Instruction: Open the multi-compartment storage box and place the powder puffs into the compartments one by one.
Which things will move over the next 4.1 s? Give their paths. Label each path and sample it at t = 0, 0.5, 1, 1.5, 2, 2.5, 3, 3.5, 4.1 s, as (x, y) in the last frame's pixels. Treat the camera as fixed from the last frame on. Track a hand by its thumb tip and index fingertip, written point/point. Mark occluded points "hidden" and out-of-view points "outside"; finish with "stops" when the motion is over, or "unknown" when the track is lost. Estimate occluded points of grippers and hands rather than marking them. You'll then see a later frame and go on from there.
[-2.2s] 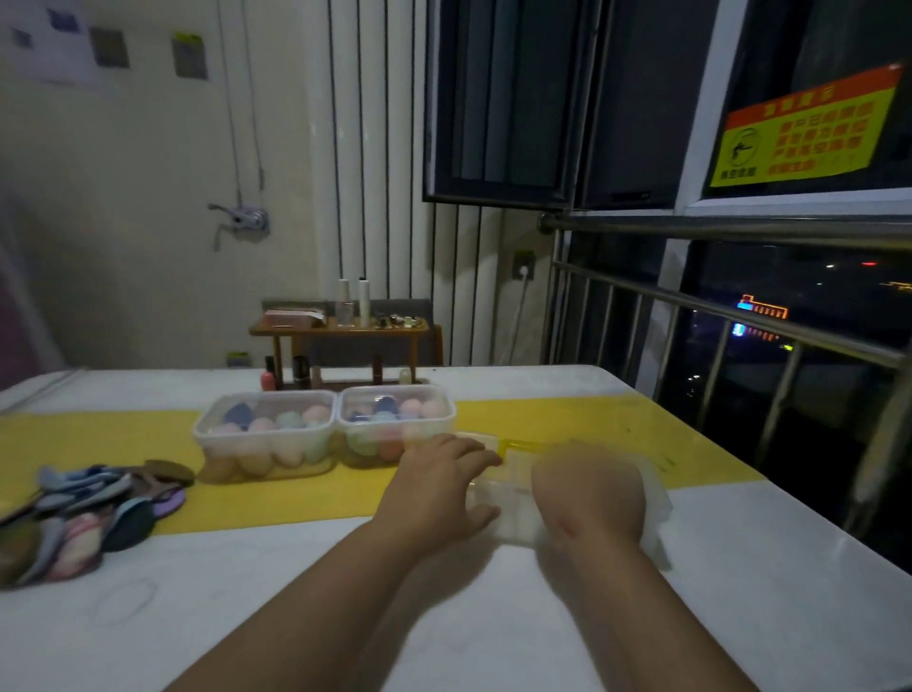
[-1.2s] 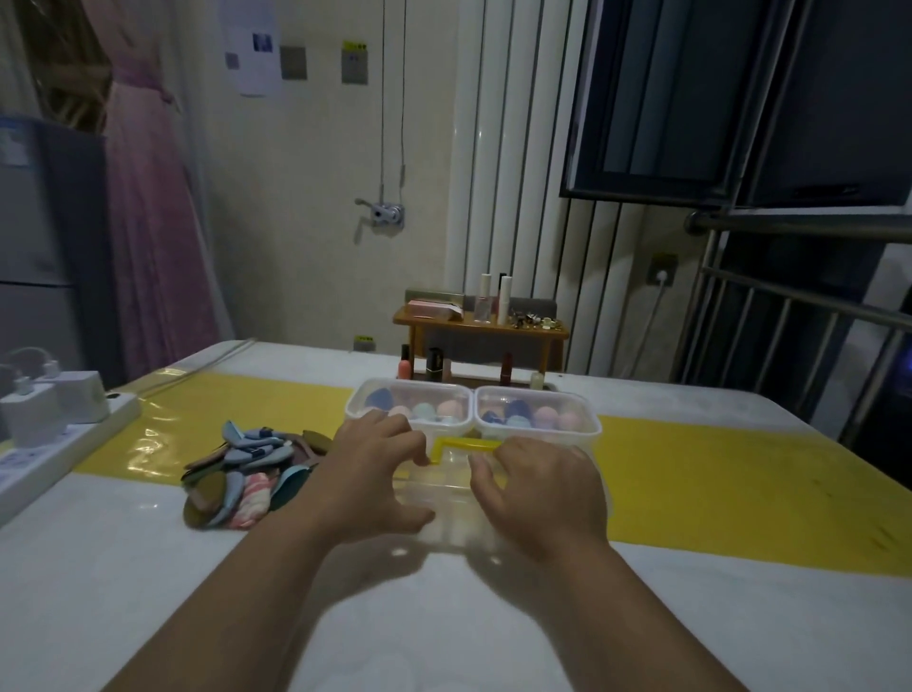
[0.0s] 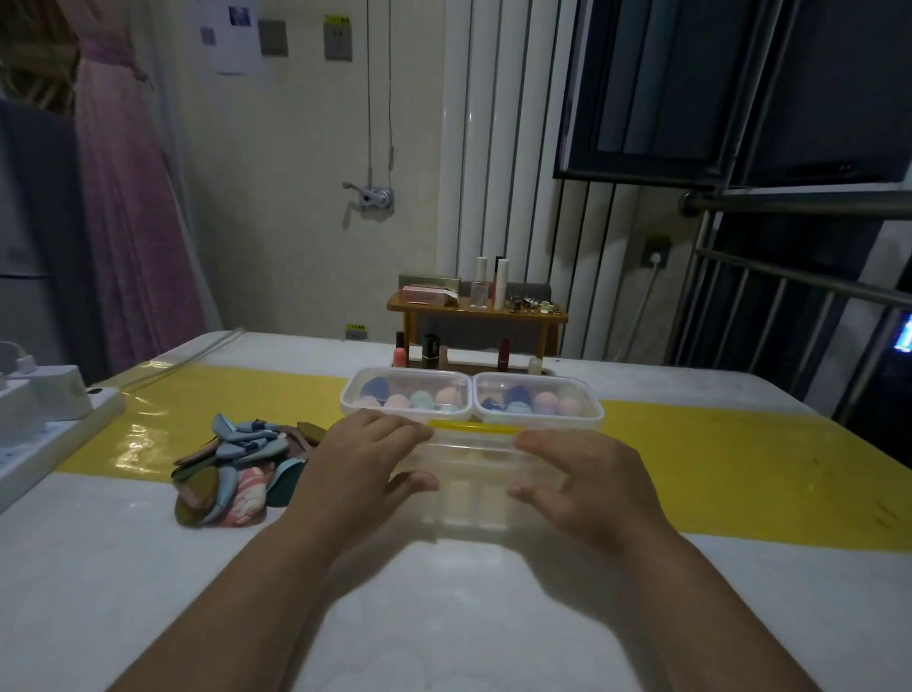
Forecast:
pile of assorted powder puffs: (242, 471) (242, 471) (242, 471) (242, 471) (242, 471) (242, 471) (242, 471) (260, 467) (264, 477)
left hand: (441, 474)/(426, 435) (437, 444)/(414, 422) (386, 430)/(376, 402) (379, 419)/(393, 398) (380, 439)/(386, 387) (378, 446)/(383, 400) (341, 405)/(341, 379) (336, 469)/(314, 418) (323, 449)/(309, 434)
right hand: (507, 484)/(512, 442) (507, 450)/(515, 427) (518, 449)/(530, 414) (580, 409)/(571, 404) (579, 436)/(571, 392) (563, 446)/(560, 409) (524, 405)/(517, 387) (394, 462)/(404, 421) (399, 466)/(403, 423)

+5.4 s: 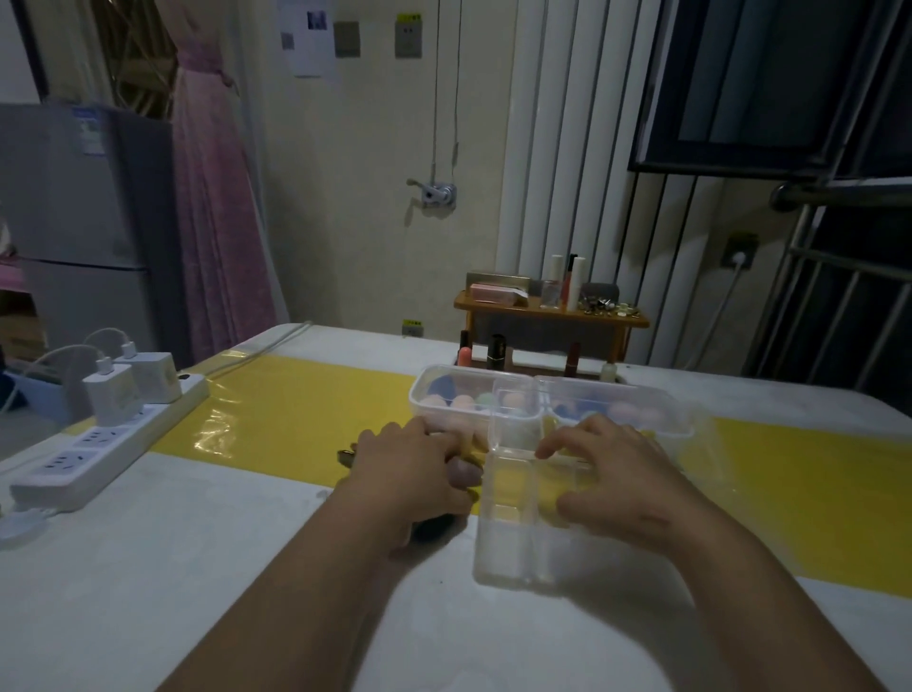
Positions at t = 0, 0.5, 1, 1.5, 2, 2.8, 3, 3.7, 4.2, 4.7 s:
mauve-brown round powder puff: hidden hidden hidden (462, 405) (493, 419) (514, 488) (507, 496) (497, 503) stops
purple powder puff: (466, 472) (463, 478) (459, 484) (459, 484) (459, 484) (459, 484) (459, 484) (459, 484) (463, 468) (467, 452)
left hand: (473, 495)/(457, 457) (474, 487)/(460, 425) (460, 436)/(456, 440) (461, 408)/(465, 384) (478, 411)/(471, 393) (443, 407)/(446, 399) (441, 406)/(445, 399) (464, 446)/(472, 442) (477, 467)/(472, 459) (470, 429)/(467, 434)
right hand: (549, 501)/(531, 450) (551, 489)/(529, 456) (552, 485)/(530, 456) (545, 445)/(531, 427) (525, 448)/(505, 433) (521, 463)/(501, 467) (515, 469)/(500, 470) (523, 453)/(499, 445) stops

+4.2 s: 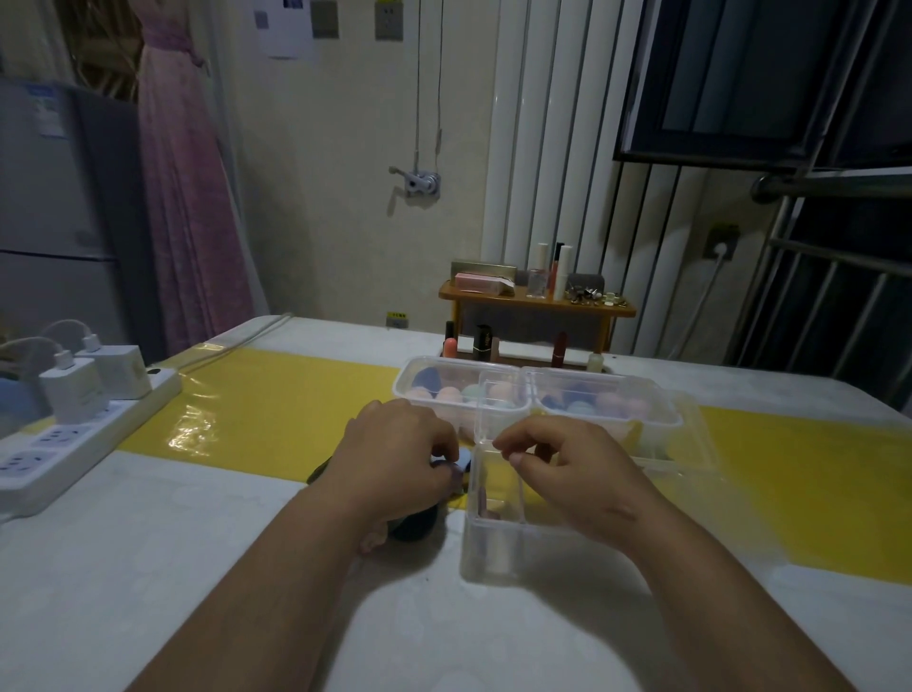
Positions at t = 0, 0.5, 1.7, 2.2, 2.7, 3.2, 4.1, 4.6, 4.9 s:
purple powder puff: (450, 462) (454, 445) (481, 410) (508, 457) (507, 488) (498, 489) (510, 499) stops
left hand: (464, 461)/(459, 453) (456, 421)/(454, 427) (455, 402)/(457, 397) (441, 390)/(445, 391) (441, 389)/(445, 390) (426, 396)/(439, 392) (433, 442)/(427, 433) (433, 434)/(424, 440) (429, 396)/(423, 403)
right hand: (511, 446)/(487, 438) (513, 444)/(488, 435) (510, 437)/(487, 418) (514, 436)/(506, 443) (504, 459)/(496, 468) (502, 449)/(483, 440) (517, 448)/(490, 452) stops

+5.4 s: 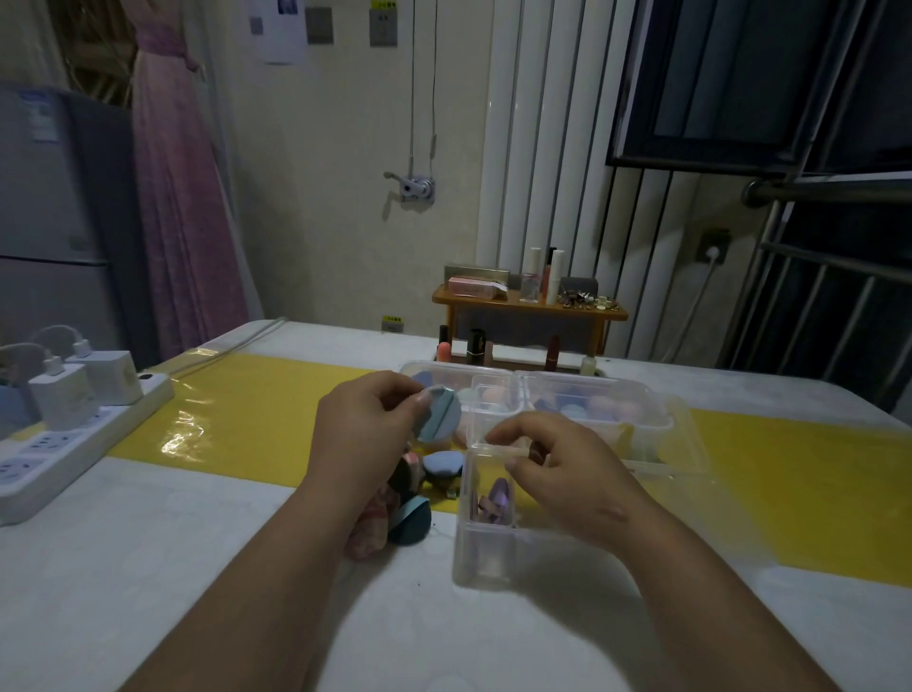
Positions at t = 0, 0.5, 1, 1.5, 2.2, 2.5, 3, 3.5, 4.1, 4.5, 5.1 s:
light blue powder puff with turquoise ribbon: (437, 415) (465, 424) (496, 454) (491, 478) (487, 497) stops
blue powder puff with navy lettered ribbon: (443, 464) (443, 464) (443, 464) (443, 464) (443, 464) (443, 464) (443, 464) (443, 464) (452, 460) (450, 459) (442, 426)
left hand: (423, 390)/(427, 390) (440, 407)/(449, 403) (444, 412)/(457, 408) (436, 407)/(448, 408) (433, 405)/(445, 407) (433, 405)/(445, 406) (417, 404)/(434, 401) (442, 441)/(443, 433) (457, 448)/(459, 439) (428, 452)/(433, 465) (429, 416)/(438, 410)
right hand: (506, 450)/(481, 430) (504, 447)/(477, 425) (511, 438)/(504, 440) (507, 458)/(493, 459) (491, 468)/(477, 470) (489, 470)/(471, 455) (491, 479)/(469, 451) (503, 462)/(478, 444) (531, 433)/(506, 425) (524, 440)/(499, 433) (523, 440)/(500, 430)

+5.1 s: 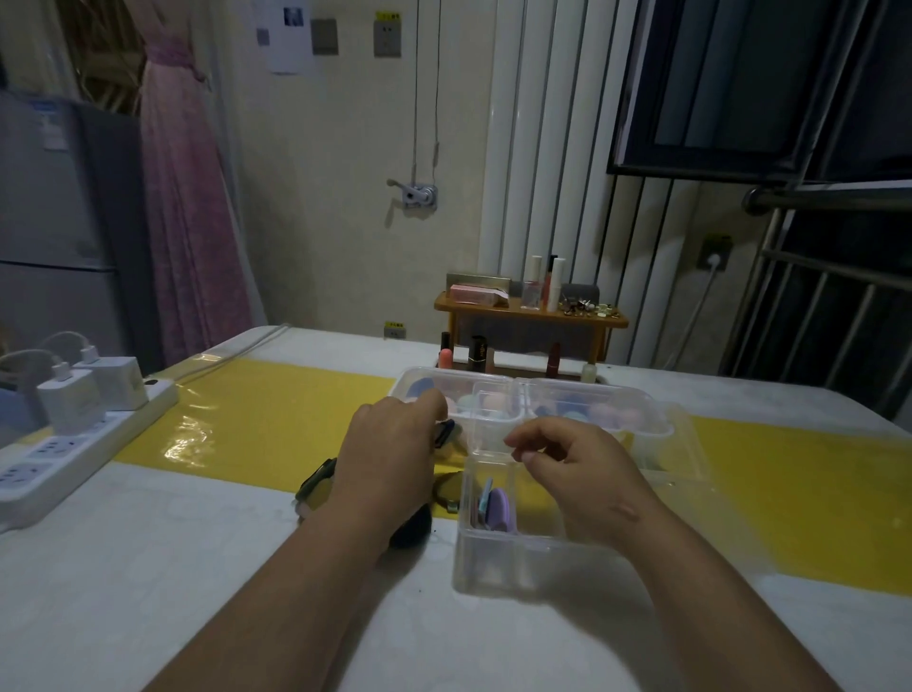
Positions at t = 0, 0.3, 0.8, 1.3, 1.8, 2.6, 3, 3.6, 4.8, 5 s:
blue powder puff with navy lettered ribbon: (443, 432) (448, 416) (485, 428) (523, 452) (531, 507) (524, 513) stops
olive powder puff with light blue ribbon: (449, 492) (449, 492) (449, 492) (449, 492) (449, 492) (449, 492) (451, 485) (452, 466) (478, 423) (500, 437)
left hand: (431, 423)/(439, 416) (418, 403)/(431, 410) (457, 415)/(460, 415) (465, 433)/(476, 436) (463, 459)/(484, 459) (434, 442)/(458, 441) (470, 476)/(450, 473) (437, 444)/(444, 457) (445, 407)/(462, 408) (467, 424)/(482, 426)
right hand: (523, 446)/(501, 437) (525, 443)/(504, 425) (519, 444)/(496, 428) (539, 435)/(531, 433) (525, 471)/(523, 483) (538, 462)/(520, 463) (534, 460)/(511, 457) (532, 457)/(509, 454) (525, 451)/(490, 418) (528, 441)/(503, 430)

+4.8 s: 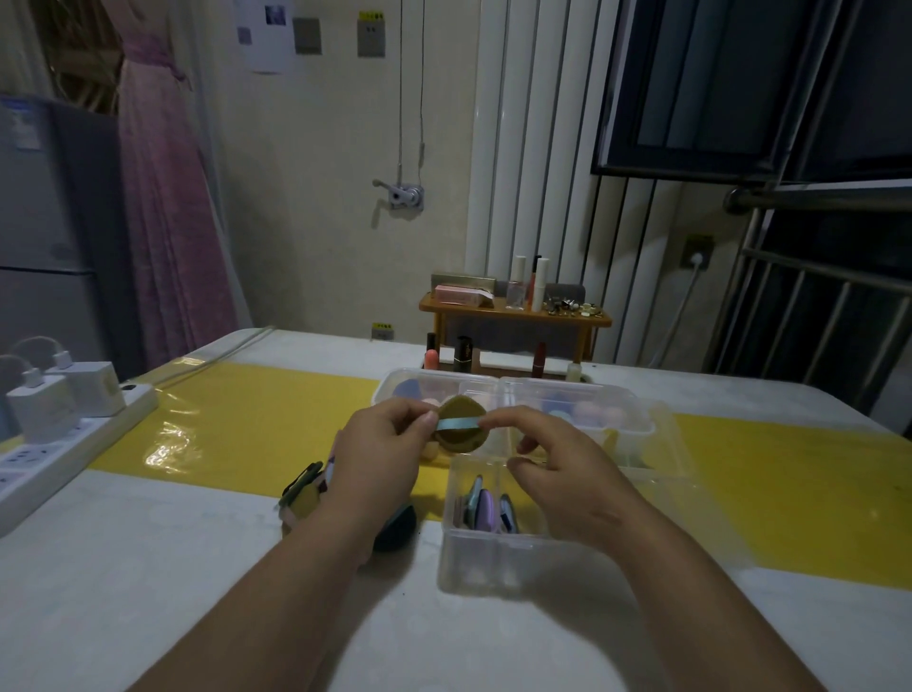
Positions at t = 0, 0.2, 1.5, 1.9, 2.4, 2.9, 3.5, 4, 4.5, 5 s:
olive powder puff with light blue ribbon: (460, 424) (482, 438) (526, 506) stops
plain gray-blue powder puff: hidden hidden hidden hidden hidden hidden hidden (444, 420) (474, 424) (515, 446)
left hand: (428, 408)/(445, 409) (450, 425)/(465, 427) (453, 447)/(469, 443) (452, 448)/(470, 445) (394, 466)/(429, 431) (397, 436)/(399, 413) (399, 426)/(407, 410) (430, 408)/(435, 393) (450, 417)/(446, 414) (470, 442)/(473, 440)
right hand: (508, 451)/(472, 419) (511, 441)/(485, 431) (517, 468)/(506, 487) (516, 481)/(502, 473) (519, 478)/(499, 480) (520, 458)/(500, 456) (521, 450)/(500, 447) (514, 442)/(500, 432) (506, 444)/(494, 418) (528, 436)/(517, 428)

